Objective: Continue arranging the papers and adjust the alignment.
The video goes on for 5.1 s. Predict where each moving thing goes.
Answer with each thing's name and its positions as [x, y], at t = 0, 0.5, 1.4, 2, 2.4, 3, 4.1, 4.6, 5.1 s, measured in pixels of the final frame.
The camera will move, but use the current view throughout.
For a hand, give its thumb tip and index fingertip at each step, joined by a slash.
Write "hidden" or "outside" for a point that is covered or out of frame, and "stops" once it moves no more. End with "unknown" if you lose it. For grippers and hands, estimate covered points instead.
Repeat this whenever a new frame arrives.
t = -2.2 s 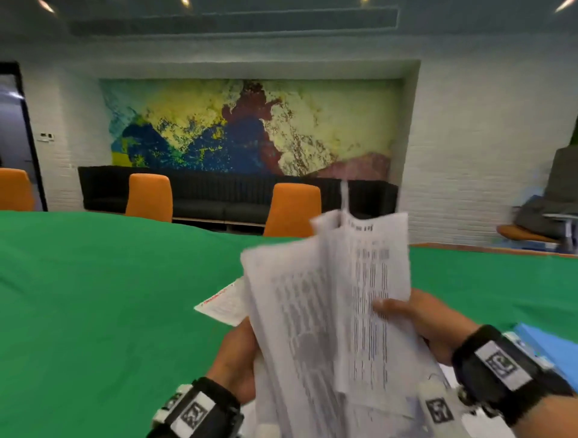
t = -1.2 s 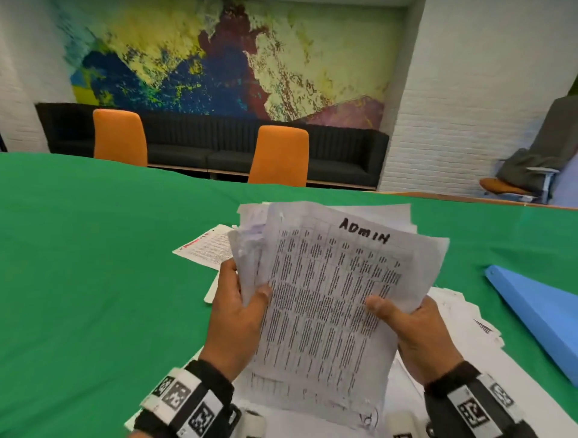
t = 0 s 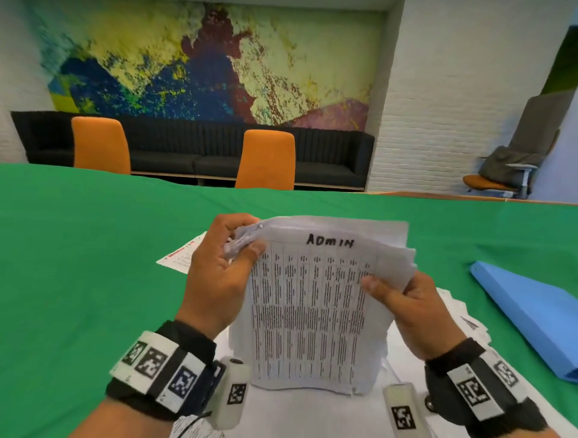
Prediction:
paper stack labeled ADMIN: [316, 307] [306, 305] [310, 309] [315, 311] [307, 283] [308, 307] [311, 318] [333, 331] [336, 326]
printed sheet with red heading: [182, 256] [182, 256] [182, 256] [182, 256] [182, 256] [182, 256] [182, 256] [221, 254] [230, 268]
left hand: [263, 244]/[257, 229] [263, 297]/[254, 267] [273, 255]/[264, 188] [274, 292]/[249, 242] [265, 272]/[260, 252] [261, 252]/[251, 177] [261, 342]/[264, 310] [209, 264]/[207, 265] [220, 286]/[201, 293]
right hand: [360, 281]/[356, 266] [348, 318]/[345, 299] [362, 258]/[353, 219] [369, 275]/[360, 262] [359, 291]/[358, 272] [352, 307]/[342, 296] [340, 334]/[334, 325] [361, 344]/[361, 346] [363, 337]/[362, 339]

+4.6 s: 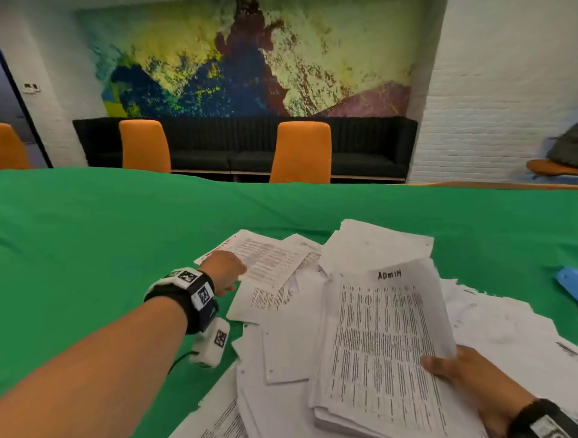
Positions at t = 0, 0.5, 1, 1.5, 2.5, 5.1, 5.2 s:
paper stack labeled ADMIN: [384, 348] [388, 343] [389, 343] [351, 338] [427, 383] [495, 321] [431, 356]
printed sheet with red heading: [257, 257] [270, 270] [246, 308] hidden hidden hidden hidden
printed table sheet: hidden hidden hidden hidden hidden [300, 370] [284, 369]
left hand: [244, 267]/[243, 268] [256, 290]/[237, 297] [222, 311]/[240, 267] [318, 374]/[293, 272] [258, 355]/[253, 340] [265, 362]/[241, 318] [265, 364]/[241, 321]
right hand: [421, 367]/[419, 368] [423, 359]/[421, 361] [427, 361]/[416, 354] [392, 353]/[375, 331] [473, 390]/[454, 369] [533, 351]/[514, 327] [487, 373]/[461, 339]

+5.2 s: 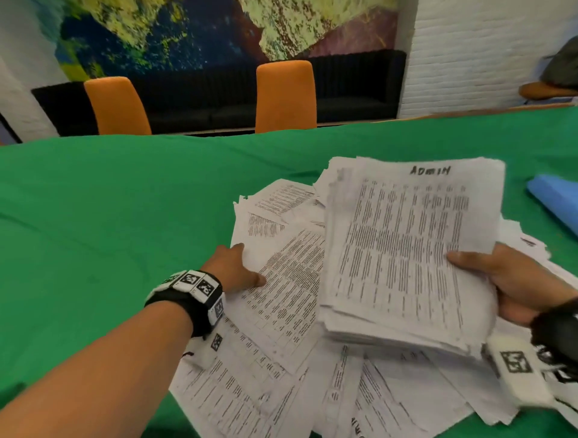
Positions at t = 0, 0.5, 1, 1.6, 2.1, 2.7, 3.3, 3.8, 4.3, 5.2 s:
paper stack labeled ADMIN: [406, 251] [375, 272] [422, 249] [332, 300] [390, 280] [372, 283] [311, 289] [384, 236] [391, 222] [347, 305]
printed table sheet: [284, 284] [261, 284] [282, 297] hidden hidden hidden hidden hidden hidden hidden
printed table sheet: hidden hidden hidden hidden [271, 324] [263, 338] hidden hidden hidden hidden
printed sheets with red HR mark: [233, 388] [233, 388] [233, 388] [233, 388] [233, 388] [233, 388] [233, 388] [249, 374] [227, 355] [249, 341]
left hand: [267, 281]/[243, 252] [235, 278]/[227, 277] [243, 301]/[229, 267] [293, 222]/[291, 222] [228, 313]/[195, 328] [223, 328]/[210, 310] [282, 201]/[286, 158] outside/[220, 419] [182, 386]/[169, 372] [254, 277]/[240, 285]
right hand: [450, 255]/[431, 234] [412, 273]/[396, 258] [460, 254]/[443, 231] [370, 255]/[344, 230] [424, 261]/[422, 253] [410, 248]/[401, 243] [347, 244]/[333, 240] [410, 226]/[405, 208] [429, 221]/[412, 204] [383, 296]/[371, 285]

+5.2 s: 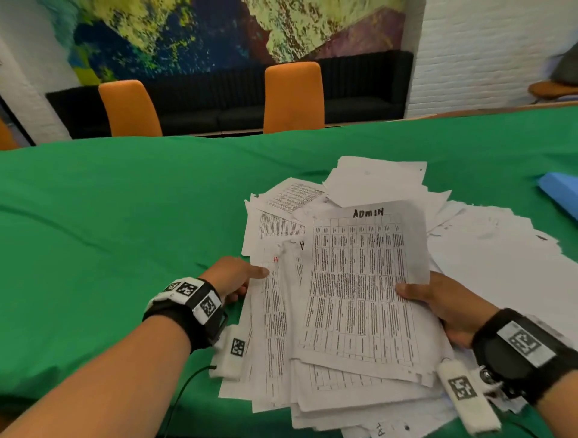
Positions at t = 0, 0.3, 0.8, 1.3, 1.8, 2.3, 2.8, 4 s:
paper stack labeled ADMIN: [359, 298] [365, 284] [346, 241] [352, 193] [356, 228] [360, 229] [364, 229] [357, 244]
printed sheets with red HR mark: [266, 330] [259, 314] hidden hidden hidden hidden hidden hidden
left hand: [269, 271]/[255, 278] [256, 263]/[267, 263] [305, 239]/[293, 203] [289, 205]/[284, 174] [307, 239]/[301, 208] [330, 172]/[314, 116] [312, 208]/[267, 152] [305, 175]/[290, 109]
right hand: [396, 289]/[384, 278] [404, 279]/[389, 263] [378, 240]/[374, 221] [390, 196]/[383, 182] [394, 234]/[389, 213] [395, 219]/[391, 213] [410, 223]/[398, 211] [393, 261]/[379, 256]

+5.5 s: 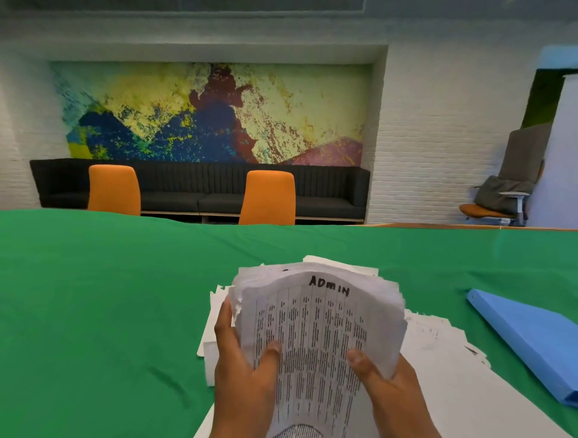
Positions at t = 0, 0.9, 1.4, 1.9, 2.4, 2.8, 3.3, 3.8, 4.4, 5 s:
paper stack labeled ADMIN: [316, 348] [382, 383] [400, 302] [315, 396] outside [343, 418] [351, 396] [310, 377] [312, 387] [266, 376]
curled printed sheet: hidden [267, 366] outside [223, 435] hidden hidden hidden hidden hidden hidden
hole-punched printed sheet: hidden outside outside outside outside outside outside outside [223, 371] hidden
left hand: [282, 345]/[237, 297] [235, 390]/[223, 370] [188, 401]/[210, 409] [211, 399]/[216, 367] [300, 358]/[318, 322] [224, 414]/[199, 398] [230, 429]/[225, 396] [243, 372]/[257, 379] [221, 325]/[240, 329] [229, 387]/[242, 352]
right hand: [348, 354]/[349, 342] [407, 381]/[403, 378] [413, 315]/[405, 310] [345, 379]/[334, 366] outside [352, 367]/[361, 372] [365, 363]/[360, 357] [349, 374]/[337, 358] [350, 375]/[339, 357] [322, 362]/[318, 329]

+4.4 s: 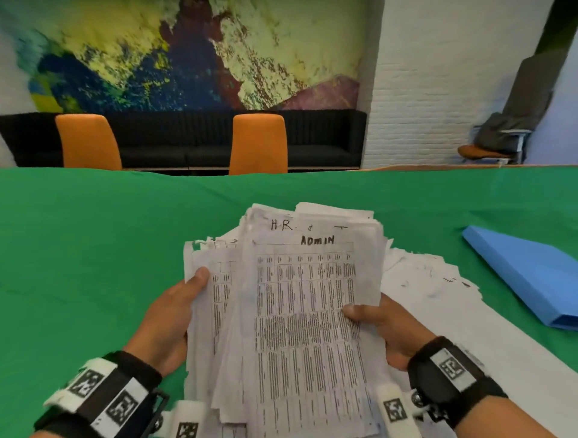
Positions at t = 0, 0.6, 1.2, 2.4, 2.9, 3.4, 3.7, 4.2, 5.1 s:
paper stack labeled ADMIN: [305, 325] [255, 318] [415, 273] [435, 293] [412, 291] [381, 288] [329, 345] [300, 322] [337, 286]
bunch of printed sheets: hidden hidden [306, 283] [342, 277] [310, 275] [261, 363] [230, 383] [212, 311] hidden
left hand: [205, 271]/[227, 275] [218, 331]/[228, 296] [281, 261]/[280, 250] [345, 249]/[336, 251] [243, 230]/[255, 232] [225, 312]/[228, 312] [230, 333]/[242, 324] [190, 281]/[227, 287] [225, 289]/[219, 280]
right hand: [344, 313]/[333, 296] [314, 302]/[310, 270] [441, 272]/[437, 262] [465, 305]/[467, 307] unknown

